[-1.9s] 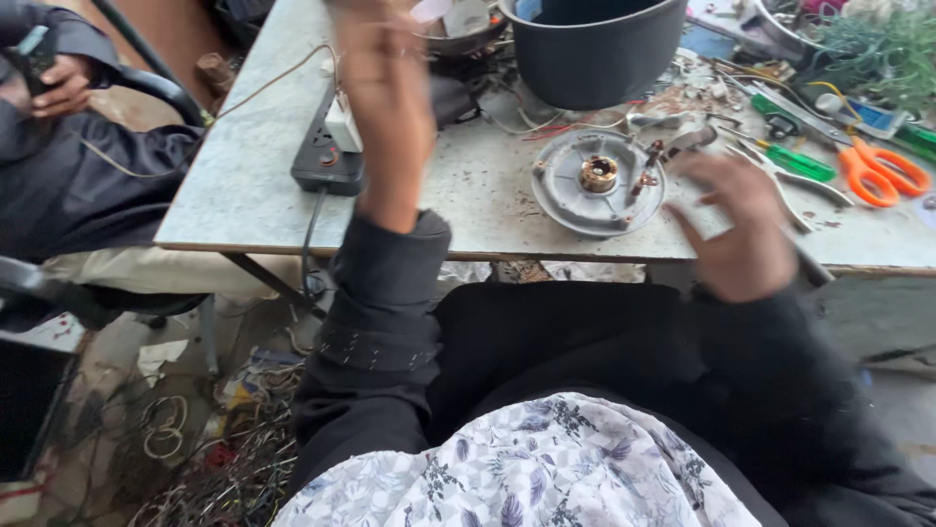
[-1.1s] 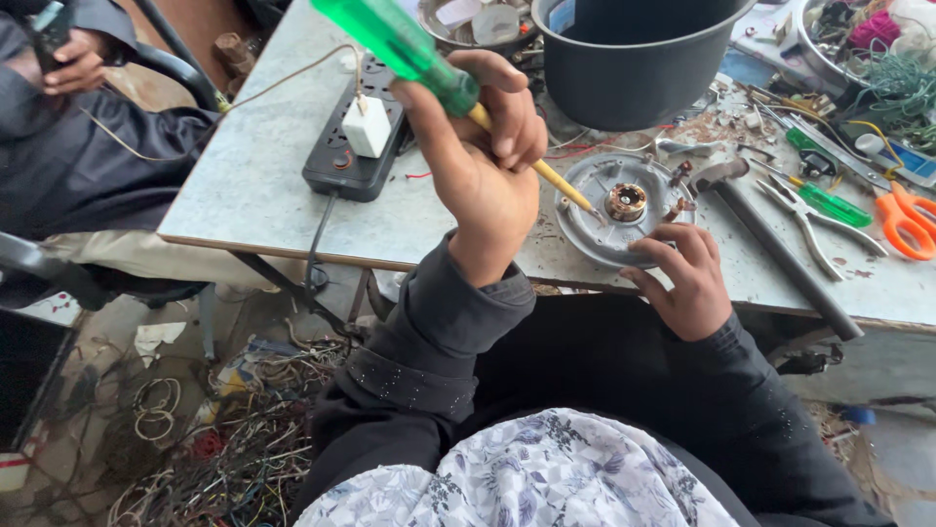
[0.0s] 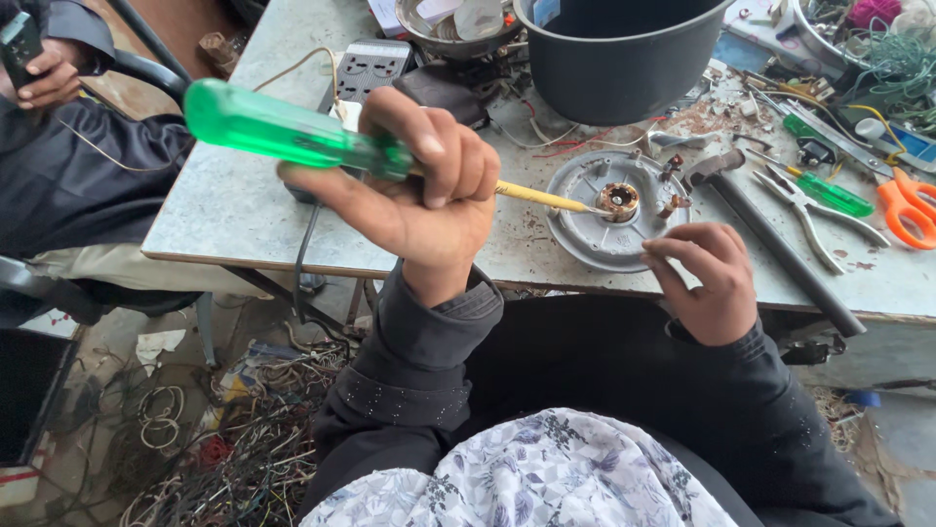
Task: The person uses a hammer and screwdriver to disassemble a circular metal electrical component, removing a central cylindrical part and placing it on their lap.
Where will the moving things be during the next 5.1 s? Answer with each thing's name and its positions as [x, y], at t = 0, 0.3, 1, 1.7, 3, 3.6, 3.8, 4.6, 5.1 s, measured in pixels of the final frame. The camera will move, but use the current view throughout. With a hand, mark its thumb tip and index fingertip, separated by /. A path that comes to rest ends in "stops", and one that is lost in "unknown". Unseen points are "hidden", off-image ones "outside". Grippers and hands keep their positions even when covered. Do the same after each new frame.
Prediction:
long screwdriver with green handle and yellow shaft: [392, 158] [458, 169] [524, 231] [579, 131] [594, 95] [596, 94] [596, 98] [631, 165] [677, 84]
dark metal hammer: [768, 239] [768, 239] [768, 239] [768, 239] [768, 239] [768, 239] [768, 239] [759, 217] [767, 217]
left hand: [283, 179]/[431, 162] [353, 184]/[507, 179] [495, 239]/[596, 254] [531, 148]/[655, 114] [553, 93]/[619, 82] [562, 99]/[624, 89] [561, 98]/[618, 85] [601, 68]/[651, 60] [659, 124]/[705, 111]
right hand: [645, 260]/[647, 243] [613, 281]/[616, 244] stops

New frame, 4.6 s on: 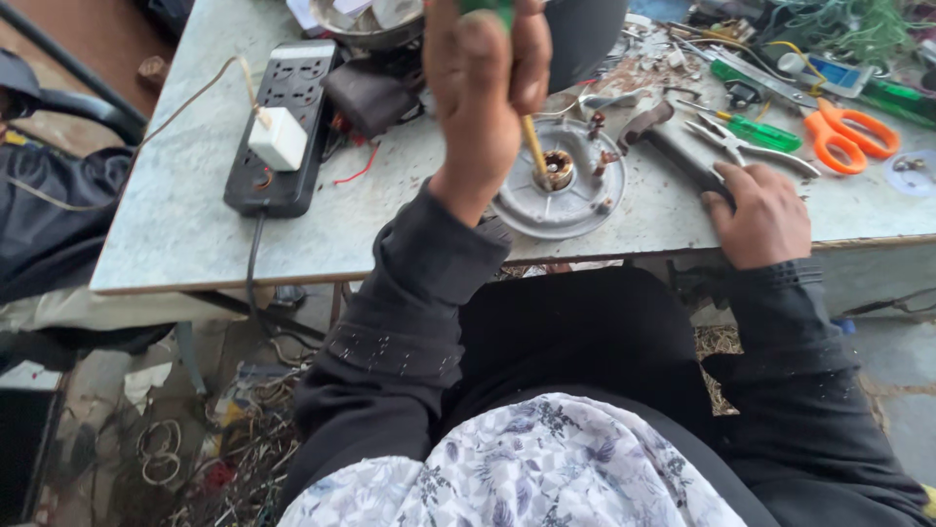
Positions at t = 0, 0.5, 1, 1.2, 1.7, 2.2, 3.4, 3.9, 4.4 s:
long screwdriver with green handle and yellow shaft: [526, 126] [549, 38] [466, 294] [478, 320] [544, 149] [576, 86] [542, 69] [559, 77] [517, 105]
dark metal hammer: [696, 164] [702, 164] [717, 174] [722, 176] [769, 175] outside [792, 174] [675, 163] [678, 187]
left hand: [470, 33]/[527, 20] [537, 81]/[587, 62] [511, 261]/[504, 266] [528, 278]/[517, 289] [563, 184]/[580, 137] [596, 112]/[607, 88] outside/[549, 7] outside/[537, 19] outside/[514, 51]
right hand: [705, 197]/[719, 168] [719, 193]/[728, 159] [736, 201]/[733, 173] [741, 202]/[736, 175] [752, 213]/[778, 171] [893, 248]/outside [792, 227]/[816, 158] [700, 204]/[687, 169] [568, 258]/[565, 215]

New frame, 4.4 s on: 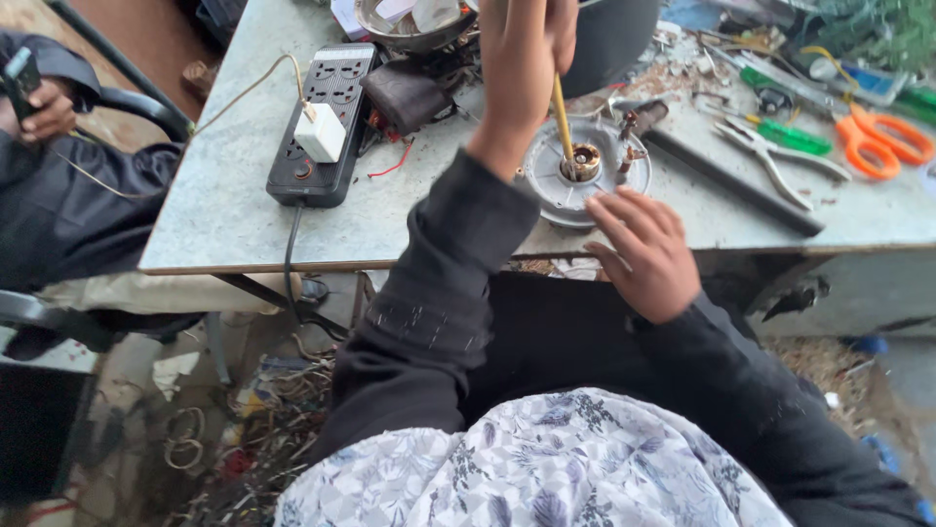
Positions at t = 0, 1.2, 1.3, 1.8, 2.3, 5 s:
long screwdriver with green handle and yellow shaft: [557, 91] [477, 32] [479, 25] [482, 42] [465, 125] hidden
round grey metal heating plate: [585, 171] [588, 187] [592, 177] [587, 190] [601, 179] [607, 178]
left hand: outside/[557, 38] [436, 19]/[508, 25] [432, 18]/[506, 28] [439, 55]/[531, 48] [433, 150]/[510, 130] unknown
right hand: [601, 247]/[600, 203] [668, 221]/[634, 189] [648, 217]/[635, 185] [619, 231]/[626, 208] [617, 193]/[630, 149] [624, 151]/[611, 143]

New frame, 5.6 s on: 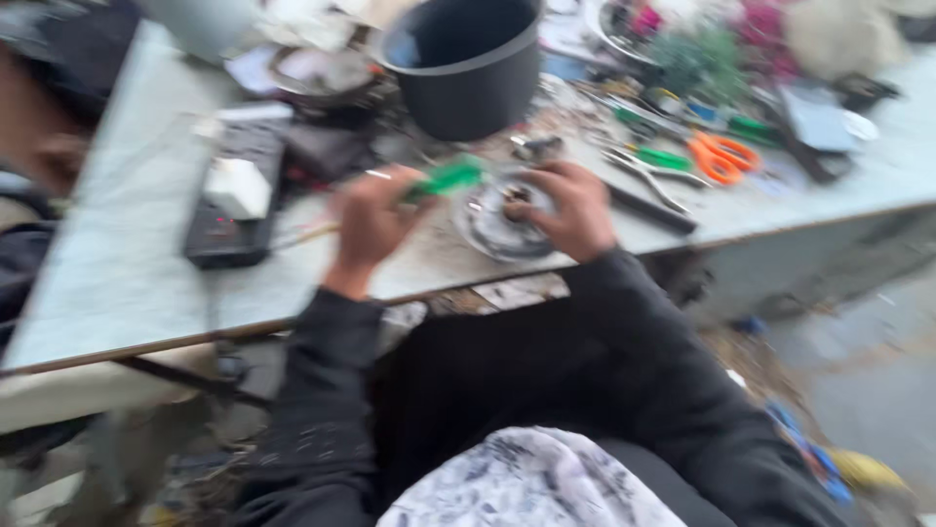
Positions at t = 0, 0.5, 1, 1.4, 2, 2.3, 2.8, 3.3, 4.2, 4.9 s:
long screwdriver with green handle and yellow shaft: [409, 193] [374, 220] [373, 204] stops
round grey metal heating plate: [509, 214] [510, 228] [509, 211] [500, 199] [500, 188] [501, 191] [500, 203] [507, 207] [504, 181] [468, 149]
small metal cylindrical thermostat: [515, 202] [516, 214] [508, 189] [488, 176] [486, 169] [485, 175] [482, 185] [490, 187] [485, 172] [447, 145]
left hand: [440, 198]/[421, 179] [452, 188]/[442, 159] [450, 175]/[458, 188] [462, 178]/[457, 164] [480, 193]/[458, 165] [482, 189]/[462, 165] [481, 189]/[469, 171] [483, 191]/[475, 170] [471, 181]/[458, 156] [453, 167]/[429, 137]
right hand: [518, 213]/[525, 175] [556, 235]/[569, 191] [544, 268]/[570, 179] [529, 246]/[560, 144] [504, 200]/[554, 132] [507, 202]/[539, 142] [498, 217]/[498, 172] [502, 222]/[508, 185] [519, 204]/[558, 144] [483, 166]/[504, 118]

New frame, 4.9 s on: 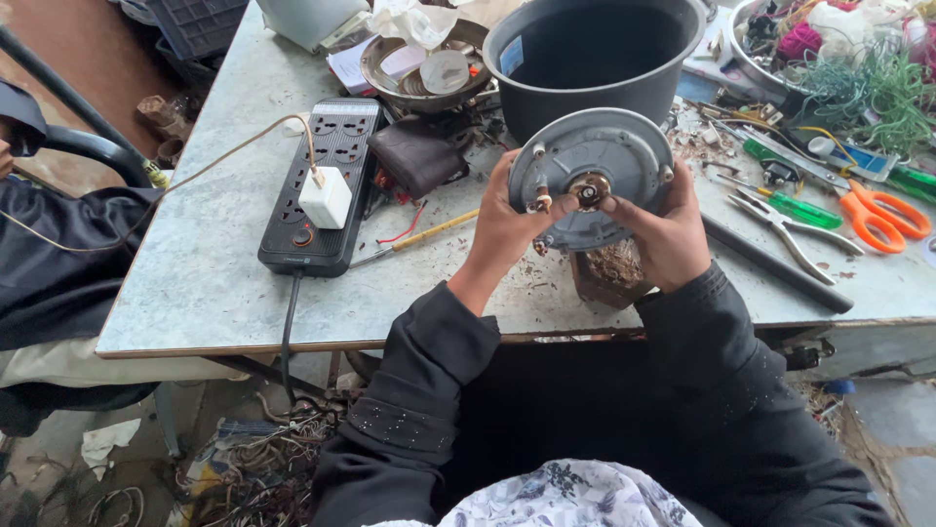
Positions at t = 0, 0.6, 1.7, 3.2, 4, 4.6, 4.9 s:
round grey metal heating plate: [589, 179] [571, 174] [642, 238] [655, 264] stops
small metal cylindrical thermostat: [589, 190] hidden hidden [791, 431] [799, 455] [646, 441] [587, 425]
left hand: [574, 202]/[548, 161] [549, 181]/[530, 170] [536, 219]/[512, 195] [780, 472]/[844, 396] [813, 482]/[810, 432] [609, 386]/[637, 409] [553, 408]/[574, 390]
right hand: [609, 205]/[644, 149] [597, 187]/[620, 149] [712, 225]/[704, 210] [769, 455]/[811, 397] [805, 474]/[825, 433] [650, 486]/[669, 439] [597, 458]/[601, 410]

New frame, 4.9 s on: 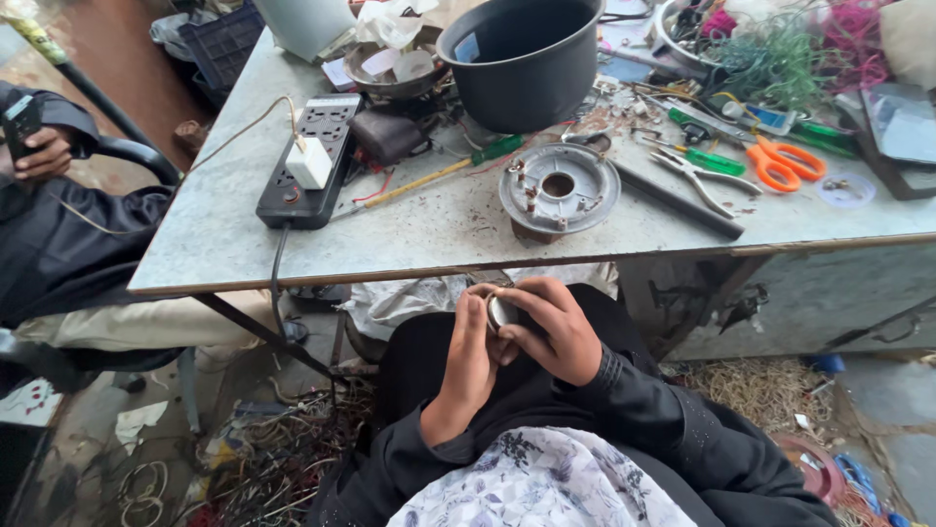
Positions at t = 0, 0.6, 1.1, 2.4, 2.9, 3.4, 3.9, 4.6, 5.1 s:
small metal cylindrical thermostat: [499, 310] [469, 304] [502, 295] [418, 280] [483, 304] [492, 284] [529, 309] [529, 320] [536, 327]
left hand: [473, 298]/[496, 292] [474, 308]/[469, 286] [494, 305]/[490, 272] [393, 279]/[422, 260] [490, 311]/[483, 282] [486, 300]/[482, 267] [537, 334]/[522, 286] [550, 335]/[518, 307] [554, 341]/[522, 326]
right hand: [504, 333]/[502, 289] [487, 320]/[482, 279] [519, 313]/[515, 268] [661, 223]/[615, 211] [524, 303]/[507, 287] [536, 282]/[549, 239] [547, 284]/[541, 299] [553, 293]/[540, 312] [564, 292]/[542, 323]

